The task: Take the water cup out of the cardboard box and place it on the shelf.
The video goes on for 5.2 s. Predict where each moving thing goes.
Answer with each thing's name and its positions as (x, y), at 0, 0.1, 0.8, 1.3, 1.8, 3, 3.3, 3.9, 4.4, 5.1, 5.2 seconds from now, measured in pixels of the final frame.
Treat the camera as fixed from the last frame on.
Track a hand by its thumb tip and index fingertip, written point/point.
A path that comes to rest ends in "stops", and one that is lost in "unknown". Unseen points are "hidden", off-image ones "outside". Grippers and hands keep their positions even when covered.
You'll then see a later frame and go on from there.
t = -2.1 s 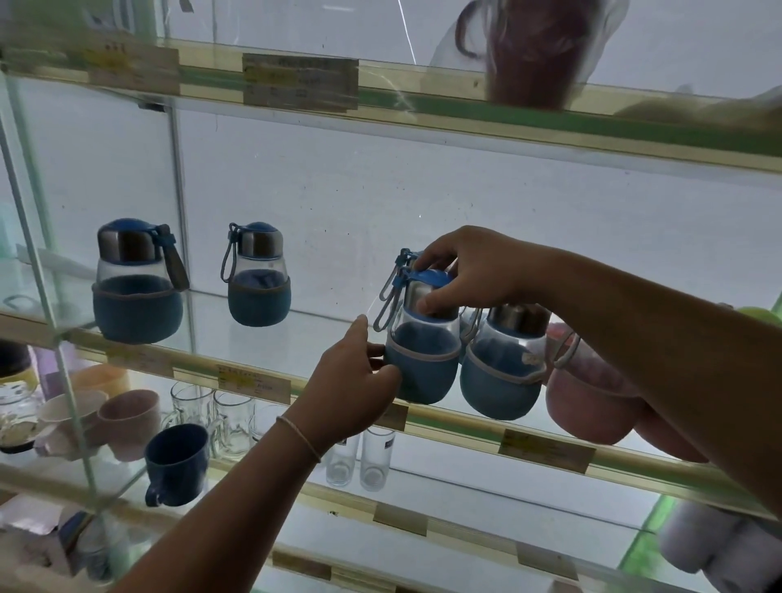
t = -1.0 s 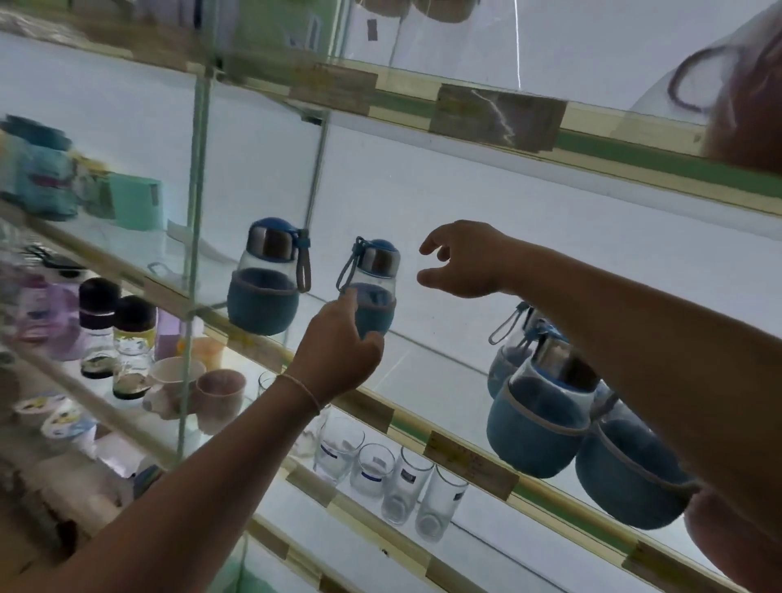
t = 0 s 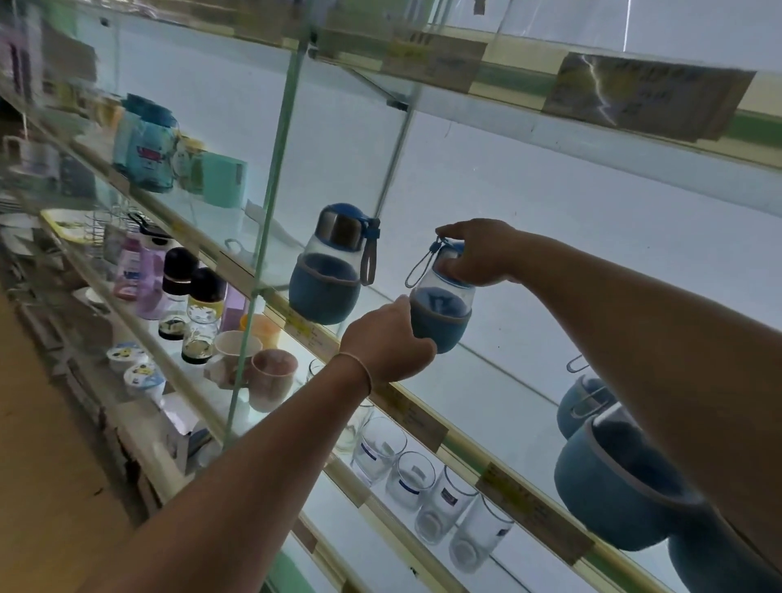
glass bottle with blue sleeve and steel cap: (444, 297) (445, 299) (506, 337) (531, 346) (533, 348) (541, 351) (519, 358) stops
glass bottle with blue sleeve and steel cap: (330, 265) (330, 265) (330, 265) (330, 265) (330, 265) (330, 265) (330, 265) (334, 266) (349, 271) (380, 284) (381, 284)
left hand: (427, 338)/(416, 300) (427, 338)/(417, 302) (473, 366)/(466, 365) (500, 382)/(494, 374) (502, 394)/(502, 370) (505, 396)/(500, 375) (471, 343)/(472, 302) (311, 302)/(313, 255) (318, 316)/(320, 272) (338, 326)/(336, 299) (340, 324)/(338, 289)
right hand: (438, 251)/(438, 222) (439, 262)/(448, 221) (494, 305)/(526, 296) (516, 307)/(546, 299) (521, 310)/(548, 298) (528, 314)/(550, 296) (504, 298)/(534, 262) (364, 263)/(331, 210) (388, 263)/(354, 204) (385, 254)/(397, 231) (382, 250)/(403, 240)

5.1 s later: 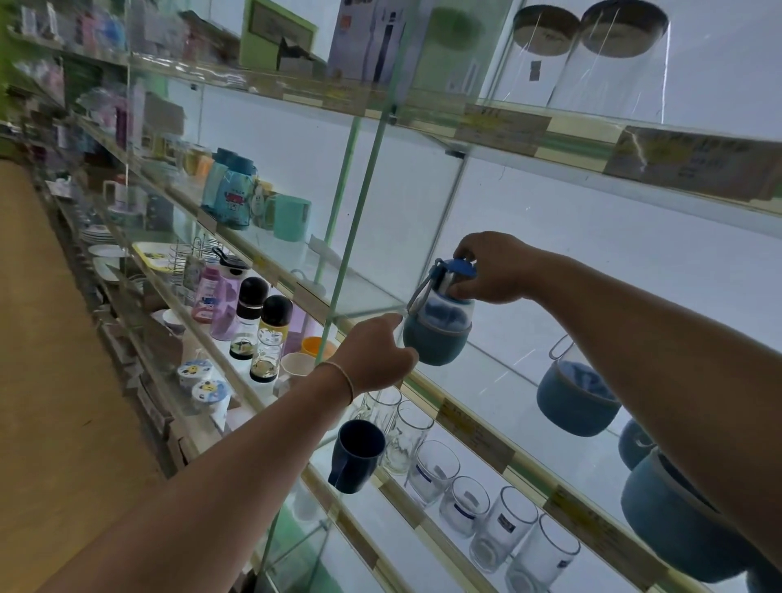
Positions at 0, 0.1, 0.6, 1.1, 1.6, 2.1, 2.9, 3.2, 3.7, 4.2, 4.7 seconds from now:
glass bottle with blue sleeve and steel cap: (441, 313) (442, 313) (453, 321) (461, 325) (462, 326) (494, 349) (588, 413) (597, 418) (600, 417) (646, 439) (700, 461)
left hand: (408, 351)/(403, 327) (410, 349)/(405, 318) (418, 354)/(412, 320) (430, 360)/(431, 338) (431, 356)/(428, 351) (453, 356)/(460, 336) (544, 405)/(556, 405) (554, 407)/(568, 412) (560, 406)/(572, 395) (661, 403)/(662, 370) outside
right hand: (450, 287)/(459, 267) (448, 284)/(465, 274) (451, 277)/(465, 273) (445, 272)/(458, 257) (459, 289)/(480, 284) (490, 311)/(505, 286) (586, 363)/(595, 347) (593, 370)/(599, 344) (594, 368)/(600, 339) (672, 369)/(684, 329) outside

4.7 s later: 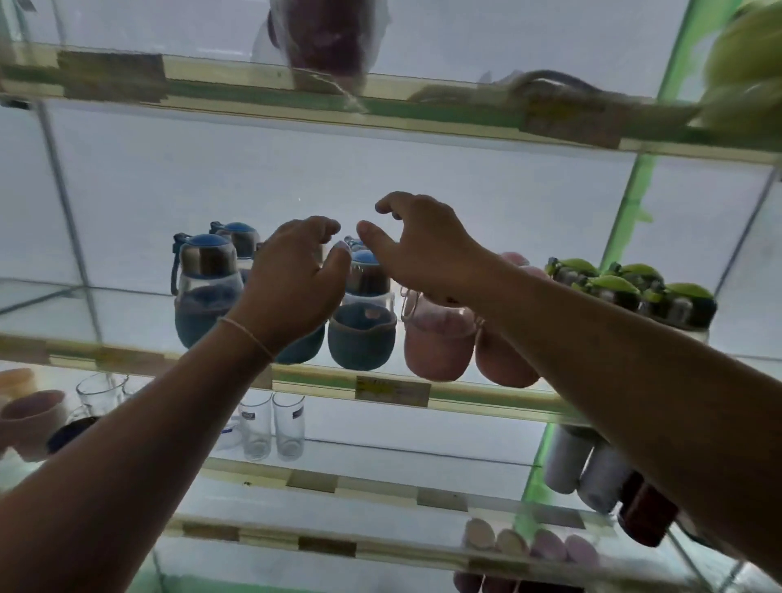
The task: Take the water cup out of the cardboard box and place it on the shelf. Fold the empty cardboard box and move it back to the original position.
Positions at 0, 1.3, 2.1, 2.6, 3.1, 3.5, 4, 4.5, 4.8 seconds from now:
left hand: (344, 236)/(339, 218) outside outside outside outside outside outside outside outside
right hand: (359, 222)/(376, 203) (31, 322)/(73, 282) outside outside outside outside outside outside outside

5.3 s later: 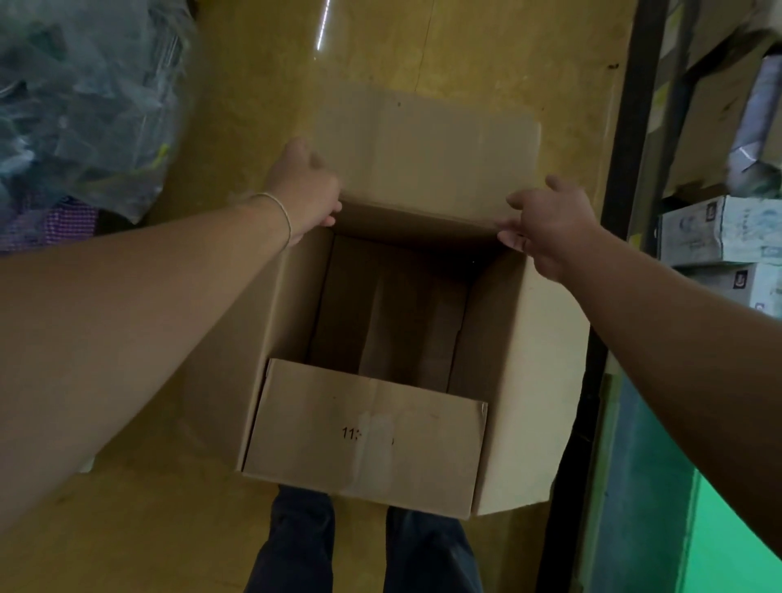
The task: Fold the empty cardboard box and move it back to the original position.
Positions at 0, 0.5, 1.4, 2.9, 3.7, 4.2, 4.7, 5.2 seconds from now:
brown cardboard box: (389, 330) (384, 346) (355, 353) (434, 365) (347, 425) hidden hidden hidden
left hand: (335, 180)/(310, 139) (274, 288)/(289, 214) (175, 316)/(159, 308) (385, 352)/(372, 373) (197, 371)/(163, 421) unknown
right hand: (513, 202)/(549, 177) (495, 312)/(536, 253) (325, 367)/(357, 324) (554, 379)/(585, 373) (531, 414)/(523, 468) unknown

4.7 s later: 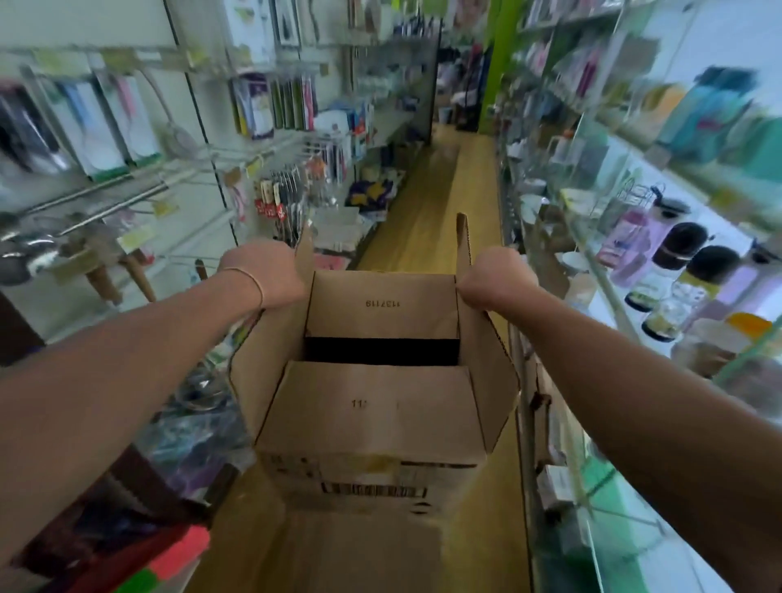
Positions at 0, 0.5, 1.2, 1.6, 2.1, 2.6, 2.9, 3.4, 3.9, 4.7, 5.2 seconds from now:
brown cardboard box: (379, 385) (357, 281) (261, 283) outside hidden hidden hidden hidden hidden hidden hidden
left hand: (290, 279)/(278, 286) (191, 60)/(174, 73) outside unknown
right hand: (475, 278)/(479, 290) (491, 71)/(506, 84) outside/(344, 7) outside/(16, 46) unknown

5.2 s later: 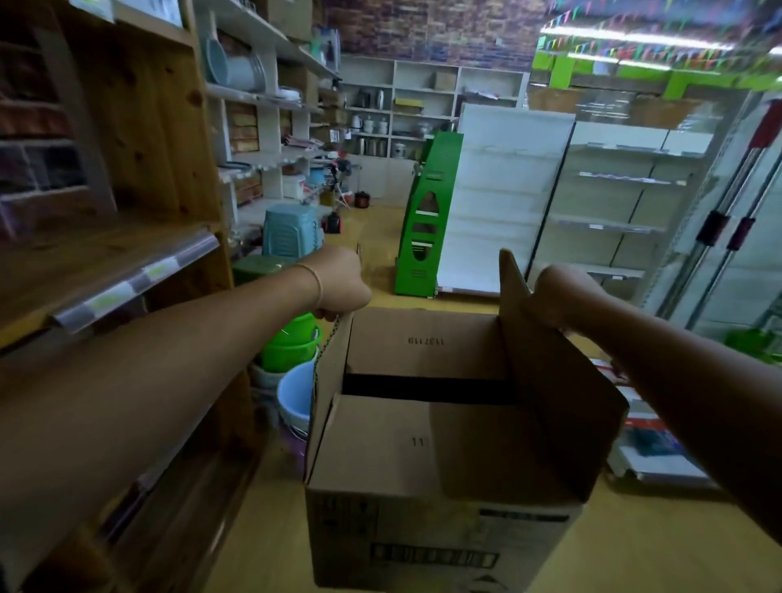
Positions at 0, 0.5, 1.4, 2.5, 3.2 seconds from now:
brown cardboard box: (440, 434) (442, 375) (426, 365) (399, 433) (402, 446)
left hand: (351, 291)/(339, 306) (394, 301)/(388, 301) (402, 353)/(397, 348) (388, 432)/(388, 435) (396, 459)/(397, 455)
right hand: (530, 304)/(543, 316) (496, 304)/(502, 308) (459, 358)/(461, 363) (411, 434)/(416, 440) (406, 464)/(403, 452)

